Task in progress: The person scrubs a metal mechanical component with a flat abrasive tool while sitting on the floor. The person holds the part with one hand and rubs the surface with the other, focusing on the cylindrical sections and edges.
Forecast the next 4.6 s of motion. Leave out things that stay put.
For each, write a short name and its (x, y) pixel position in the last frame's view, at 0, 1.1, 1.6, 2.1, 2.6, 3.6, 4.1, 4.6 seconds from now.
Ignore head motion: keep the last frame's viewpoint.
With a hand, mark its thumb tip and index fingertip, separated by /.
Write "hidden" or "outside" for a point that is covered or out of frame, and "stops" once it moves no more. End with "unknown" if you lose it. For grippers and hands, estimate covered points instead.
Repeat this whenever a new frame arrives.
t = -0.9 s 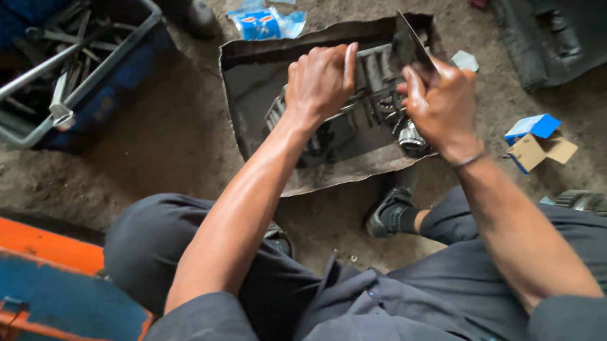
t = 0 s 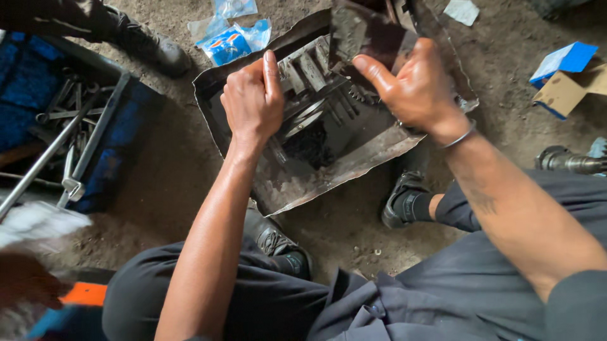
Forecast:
flat metal scraper plate: (366, 36) (333, 43) (337, 39) (347, 44) (343, 72) (315, 58) (314, 66) (316, 47)
left hand: (272, 52)/(271, 82) (276, 55)/(273, 83) (269, 49)/(268, 75) (266, 52)/(254, 83) (268, 56)/(258, 84) (277, 61)/(268, 88) stops
right hand: (362, 67)/(386, 73) (336, 50)/(333, 28) (343, 58)/(350, 49) (346, 68)/(354, 65) (362, 86)/(369, 68) (349, 80)/(329, 59) (342, 78)/(335, 61) (339, 67)/(331, 46)

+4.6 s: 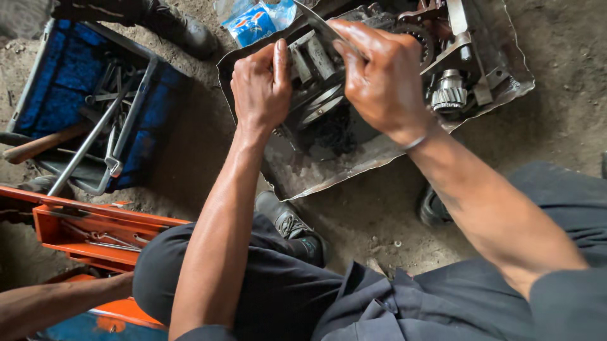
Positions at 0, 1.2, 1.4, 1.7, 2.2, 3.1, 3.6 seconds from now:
flat metal scraper plate: (325, 26) (348, 22) (364, 18) (337, 15) (387, 31) (404, 115) (406, 124)
ribbed cast metal housing: (311, 68) (305, 62) (309, 61) (306, 65) (307, 61) (300, 61) (305, 62)
left hand: (283, 40)/(277, 70) (275, 34)/(275, 61) (276, 33)/(274, 61) (276, 35)/(273, 66) (269, 30)/(272, 53) (262, 33)/(254, 63) (264, 32)/(256, 65)
right hand: (348, 49)/(337, 25) (352, 52)/(350, 35) (355, 39)/(355, 35) (335, 31)/(335, 25) (384, 53)/(403, 50) (389, 128)/(415, 98) (335, 145)/(332, 139)

